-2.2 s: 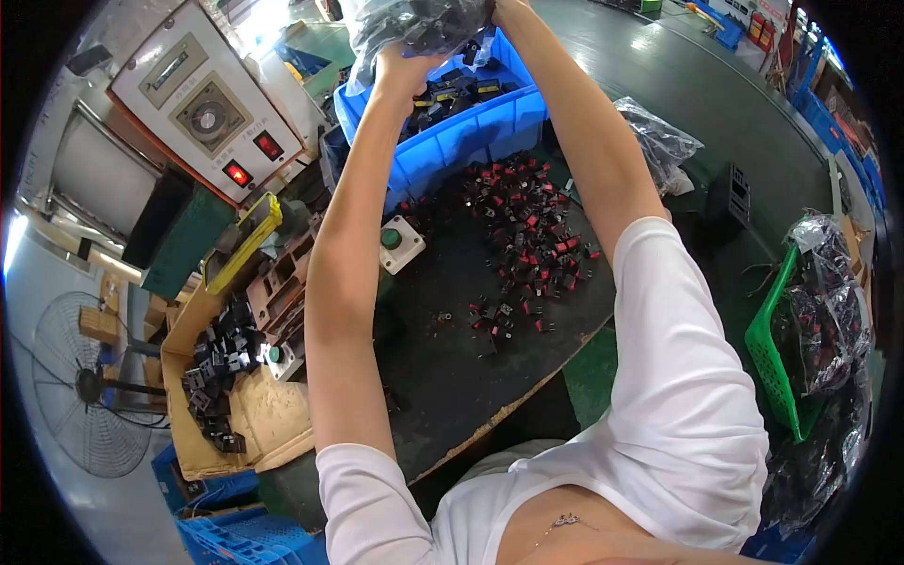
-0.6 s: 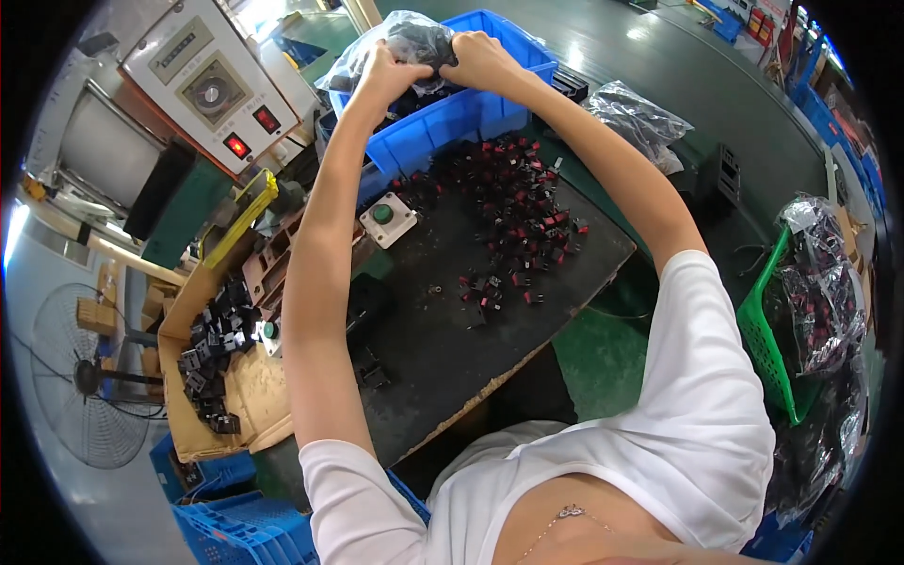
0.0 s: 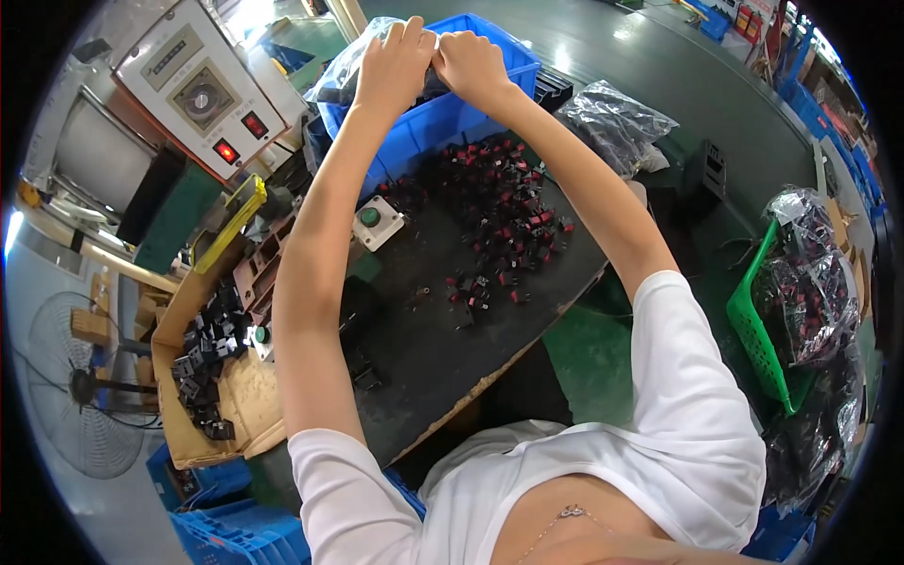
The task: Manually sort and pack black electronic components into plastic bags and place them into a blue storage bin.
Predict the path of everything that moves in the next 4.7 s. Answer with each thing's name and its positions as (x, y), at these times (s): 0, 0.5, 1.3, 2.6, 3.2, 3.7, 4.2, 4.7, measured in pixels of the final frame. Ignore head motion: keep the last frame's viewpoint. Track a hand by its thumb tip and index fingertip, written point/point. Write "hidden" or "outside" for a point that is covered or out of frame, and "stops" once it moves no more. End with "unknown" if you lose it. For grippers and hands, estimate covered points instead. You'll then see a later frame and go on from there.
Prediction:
clear plastic bag of black components: (364, 64) (366, 60) (396, 66) (419, 65) (404, 14) (418, 14) (393, 38) (417, 34)
left hand: (414, 56)/(417, 38) (422, 44)/(423, 41) (398, 19)/(396, 18) (379, 49)/(366, 52) (364, 12)/(360, 9) (409, 16)/(333, 13) (394, 91)/(380, 82) (359, 38)/(352, 37)
right hand: (436, 52)/(451, 57) (442, 50)/(439, 43) (443, 79)/(448, 78) (465, 28)/(460, 32) outside outside outside outside

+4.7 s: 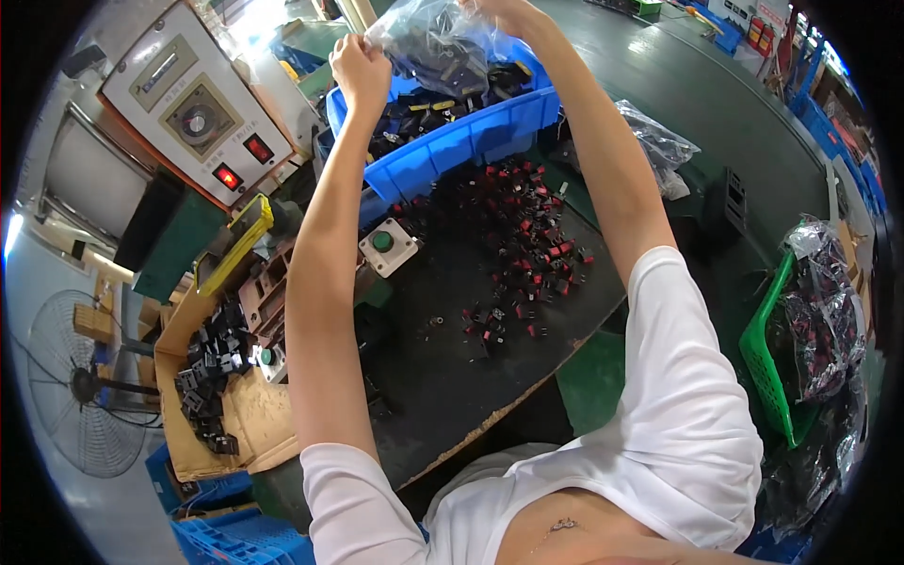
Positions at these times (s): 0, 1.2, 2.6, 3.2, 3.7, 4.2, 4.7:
clear plastic bag of black components: (435, 45) (426, 24) outside (469, 19) (462, 24) (458, 15) outside
left hand: (373, 47)/(366, 46) outside outside outside outside outside (419, 10)/(391, 29)
right hand: outside outside outside outside (464, 7)/(461, 3) outside outside

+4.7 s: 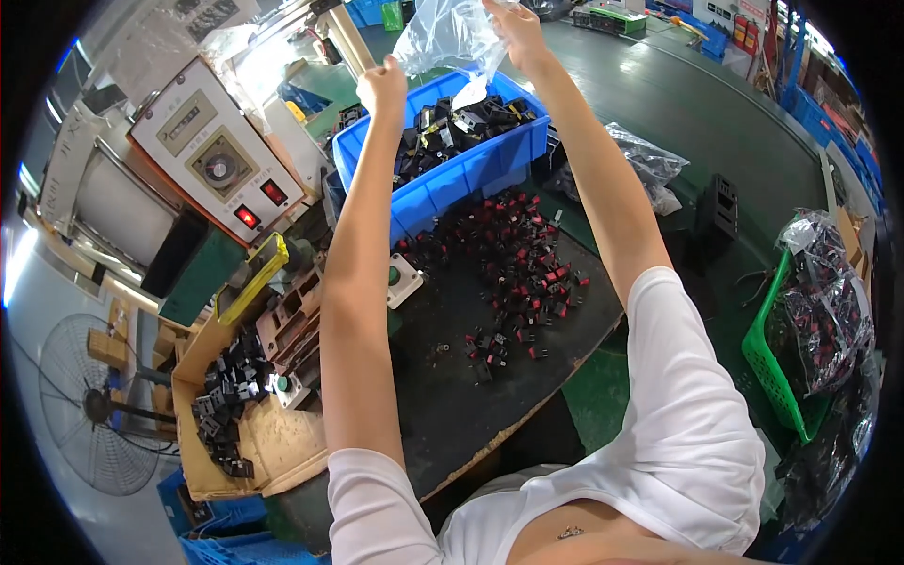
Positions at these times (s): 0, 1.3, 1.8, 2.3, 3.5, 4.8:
clear plastic bag of black components: (452, 35) outside (822, 106) hidden hidden hidden
clear bag of black components with white label: (644, 161) (644, 161) (644, 161) (644, 161) (606, 159) (390, 460)
left hand: (417, 56)/(393, 75) (560, 2)/outside (817, 168)/(799, 108) (770, 329)/(773, 286) (437, 471)/(443, 467) (426, 456)/(386, 450)
right hand: (489, 3)/outside outside/(568, 5) (832, 97)/(831, 110) (817, 131)/(813, 127) (639, 140)/(645, 134) (318, 419)/(312, 411)

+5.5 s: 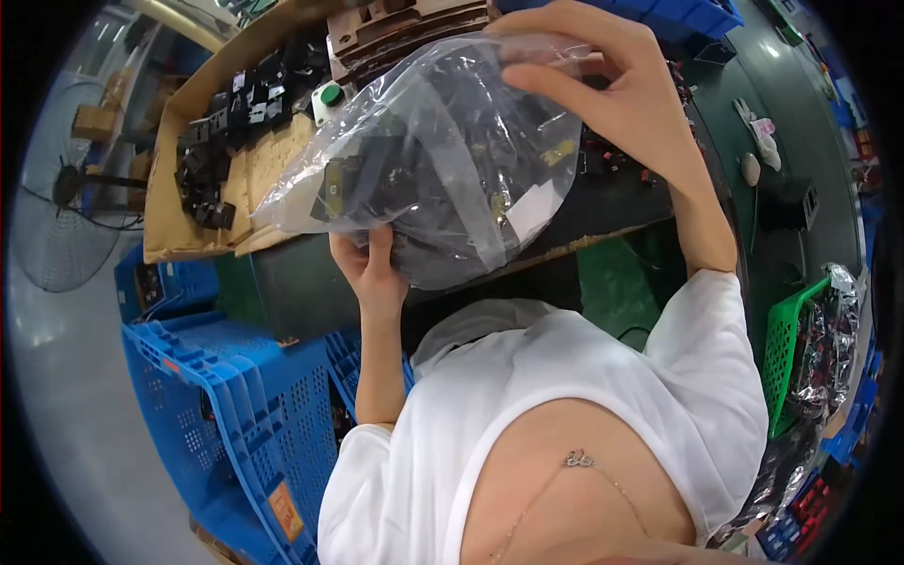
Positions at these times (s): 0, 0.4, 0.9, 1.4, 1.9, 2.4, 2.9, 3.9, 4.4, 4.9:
clear bag of black components with white label: (445, 162) (452, 157) (505, 170) (523, 168) (512, 172) (501, 180) (515, 194) (490, 188) (512, 188) (512, 193)
left hand: (382, 223)/(354, 191) (313, 158)/(256, 143) (464, 61)/(476, 52) (469, 65)/(478, 59) (476, 43)/(486, 38) (479, 92)/(488, 91) (479, 130)/(503, 116) (471, 100)/(470, 91) (443, 130)/(451, 99) (417, 154)/(412, 121)
right hand: (521, 56)/(521, 40) (501, 57)/(491, 49) (516, 45)/(503, 49) (528, 55)/(521, 29) (516, 80)/(498, 50) (516, 112)/(536, 98) (532, 136)/(549, 114) (512, 142)/(535, 152) (559, 151)/(588, 174) (596, 101)/(608, 137)

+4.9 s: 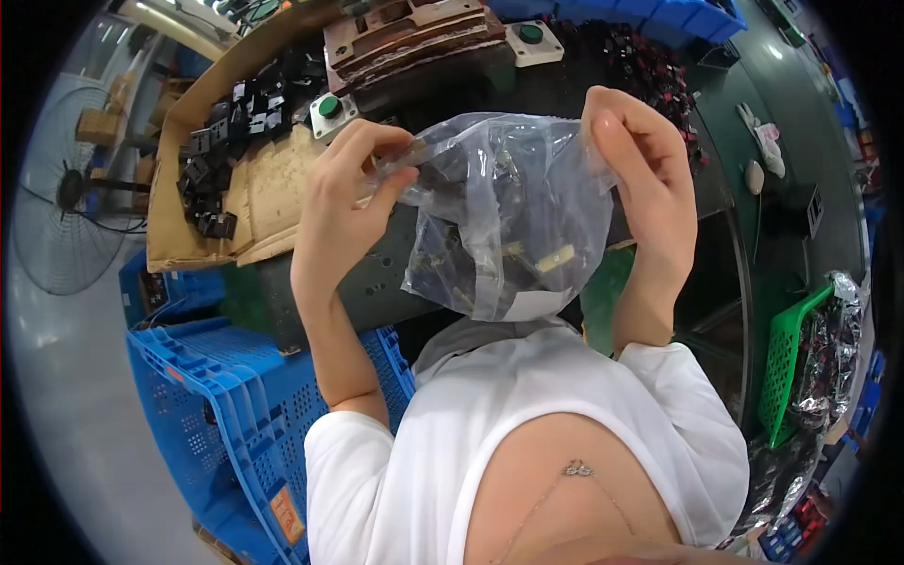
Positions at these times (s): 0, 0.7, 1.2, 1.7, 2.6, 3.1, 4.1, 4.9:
clear bag of black components with white label: (501, 212) (470, 207) (473, 206) (481, 203) (484, 206) (473, 210) (474, 175) (477, 178)
left hand: (409, 171)/(403, 138) (367, 139)/(367, 136) (383, 120)/(399, 122) (395, 89)/(398, 101) (400, 68)/(413, 78) (410, 166)/(400, 157) (479, 227)/(481, 225) (494, 194)/(470, 211)
right hand: (586, 115)/(600, 151) (420, 132)/(424, 112) (412, 117)/(426, 103) (402, 105)/(412, 98) (422, 108)/(421, 103) (544, 191)/(539, 164) (536, 190)/(533, 171) (513, 165)/(505, 152)

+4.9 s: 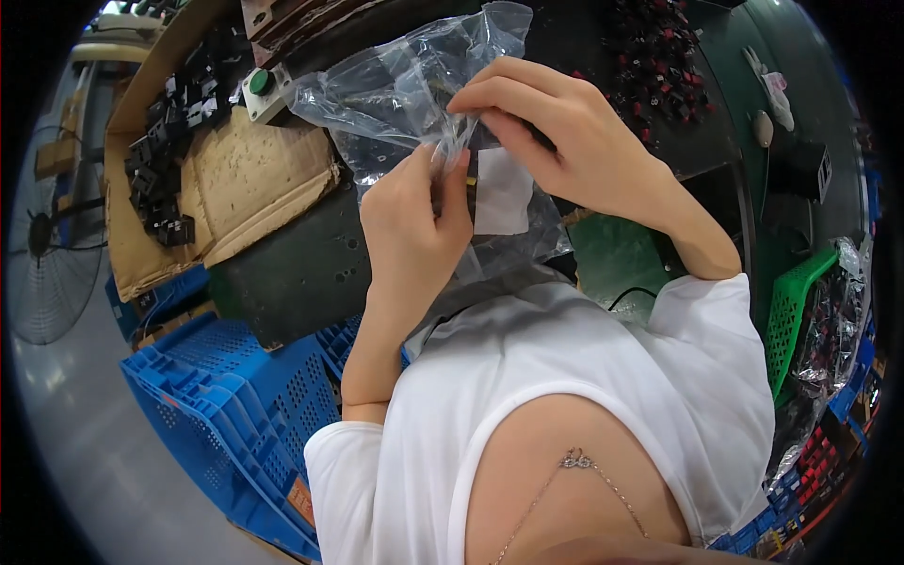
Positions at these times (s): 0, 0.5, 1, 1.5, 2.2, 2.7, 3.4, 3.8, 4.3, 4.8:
clear bag of black components with white label: (445, 141) (439, 156) (440, 163) (431, 165) (449, 173) (452, 173) (449, 180) (444, 172) (435, 168) (439, 183)
left hand: (468, 159)/(440, 182) (448, 161)/(433, 197) (441, 152)/(447, 180) (444, 156)/(445, 171) (450, 150)/(432, 189) (438, 169)/(413, 209) (404, 182)/(395, 224) (412, 171)/(404, 206) (432, 182)/(414, 209) (429, 278)/(416, 307)
right hand: (489, 123)/(477, 110) (478, 142)/(467, 113) (465, 150)/(467, 133) (450, 148)/(453, 126) (420, 66)/(429, 49) (432, 16)/(458, 2) (453, 13)/(497, 15) (445, 113)/(446, 101) (470, 134)/(480, 119) (501, 162)/(492, 141)

